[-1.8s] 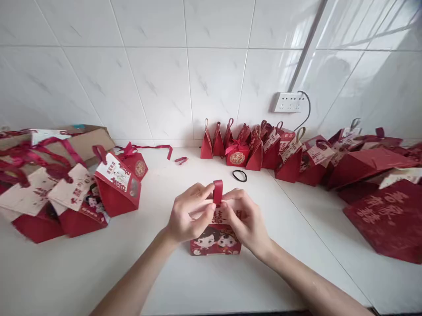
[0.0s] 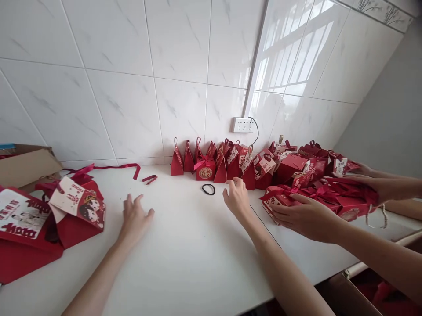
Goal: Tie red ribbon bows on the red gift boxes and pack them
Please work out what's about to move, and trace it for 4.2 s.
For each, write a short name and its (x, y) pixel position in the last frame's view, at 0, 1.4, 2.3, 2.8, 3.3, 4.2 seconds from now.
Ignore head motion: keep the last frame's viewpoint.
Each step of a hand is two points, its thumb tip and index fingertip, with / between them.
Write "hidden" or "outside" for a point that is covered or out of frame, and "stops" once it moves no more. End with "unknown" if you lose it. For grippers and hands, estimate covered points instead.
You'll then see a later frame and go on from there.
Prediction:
red gift box with white flap and gold loop: (248, 170) (187, 202) (173, 237) (172, 243) stops
left hand: (151, 206)/(144, 195) (162, 205)/(164, 191) (168, 216)/(174, 200) (169, 218)/(178, 199) (172, 216)/(178, 197) (172, 216)/(178, 199)
right hand: (229, 188)/(226, 182) (205, 203)/(205, 181) (192, 216)/(184, 208) (188, 215)/(184, 212) (188, 213)/(185, 214) (187, 212)/(186, 218)

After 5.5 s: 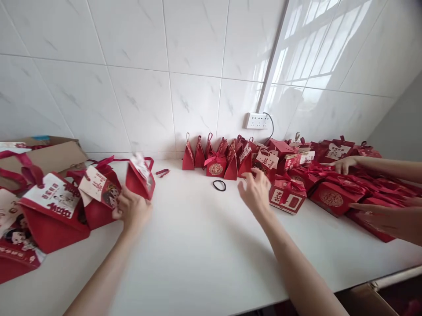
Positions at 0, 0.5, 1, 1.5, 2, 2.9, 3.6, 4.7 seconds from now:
red gift box with white flap and gold loop: (140, 178) (147, 170) (147, 170) (147, 170) (138, 170) (125, 170) stops
red gift box with red ribbon bow: (288, 195) (281, 197) (223, 187) (201, 212) (200, 209) (206, 212) (210, 221) (207, 218)
left hand: (148, 197)/(125, 184) (164, 197)/(159, 185) (170, 201)/(173, 192) (174, 195)/(177, 189) (166, 187)/(164, 178) (193, 197)/(190, 205) (200, 203)/(189, 217) (197, 200)/(188, 215)
right hand: (242, 181)/(243, 177) (269, 181)/(292, 188) (227, 189)/(233, 175) (207, 214)/(207, 191) (206, 215)/(203, 194) (221, 186)/(220, 192) (214, 191)/(220, 199) (218, 201)/(224, 210)

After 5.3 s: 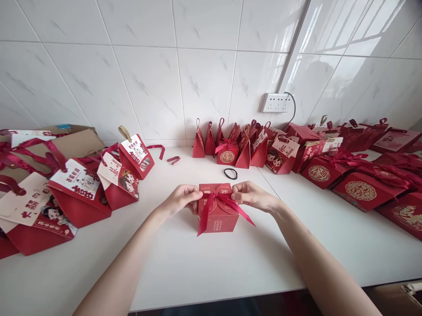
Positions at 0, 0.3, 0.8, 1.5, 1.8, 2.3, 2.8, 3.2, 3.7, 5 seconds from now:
red gift box with red ribbon bow: (218, 208) (218, 210) (216, 208) (216, 187) (213, 191) (206, 186) (208, 189) (207, 190) (206, 189) (210, 192)
left hand: (206, 193)/(196, 203) (206, 195)/(195, 203) (205, 190)/(194, 201) (201, 183)/(197, 188) (200, 183)/(193, 173) (205, 186)/(192, 175) (208, 189)/(193, 175) stops
right hand: (230, 198)/(242, 201) (232, 198)/(243, 199) (230, 225)/(221, 189) (227, 204)/(224, 168) (225, 210)/(222, 167) (220, 212)/(232, 217) (194, 221)/(201, 231) (188, 232)/(195, 239) (224, 183)/(227, 190) (221, 186)/(230, 194)

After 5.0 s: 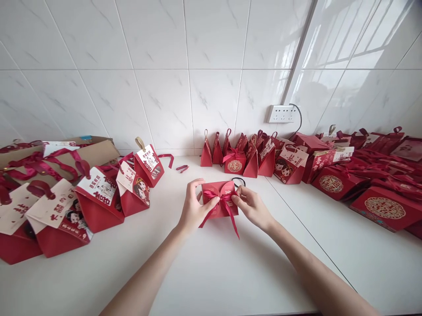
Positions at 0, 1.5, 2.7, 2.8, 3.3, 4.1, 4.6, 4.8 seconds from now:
left hand: (216, 196)/(204, 182) (207, 192)/(203, 201) (205, 195)/(205, 198) (203, 198)/(202, 194) (207, 195)/(208, 197) (204, 196)/(204, 193) (208, 194)/(207, 192) (206, 191)/(205, 189)
right hand: (231, 193)/(239, 201) (233, 203)/(234, 191) (226, 218)/(230, 174) stops

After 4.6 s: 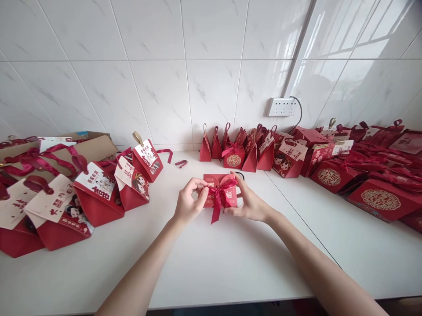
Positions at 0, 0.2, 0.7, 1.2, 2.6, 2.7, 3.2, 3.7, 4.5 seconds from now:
left hand: (207, 190)/(206, 187) (205, 187)/(204, 185) (201, 187)/(202, 187) (206, 189)/(205, 191) (205, 183)/(201, 190) (206, 184)/(204, 189) (225, 206)/(224, 209) (224, 206)/(224, 208) (228, 216)/(235, 220)
right hand: (225, 211)/(228, 171) (225, 212)/(228, 172) (225, 211)/(227, 174) (224, 211)/(227, 172) (224, 212)/(227, 172) (223, 212)/(226, 173) (221, 214)/(227, 174) (221, 212)/(230, 173) (219, 226)/(246, 170)

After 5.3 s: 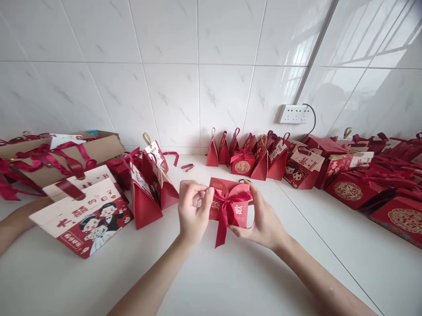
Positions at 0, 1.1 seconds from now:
red gift box with red ribbon bow: (228, 203) (173, 168)
left hand: (211, 191)/(209, 197) (214, 206)/(203, 217)
right hand: (229, 223)/(242, 181) (172, 183)/(177, 176)

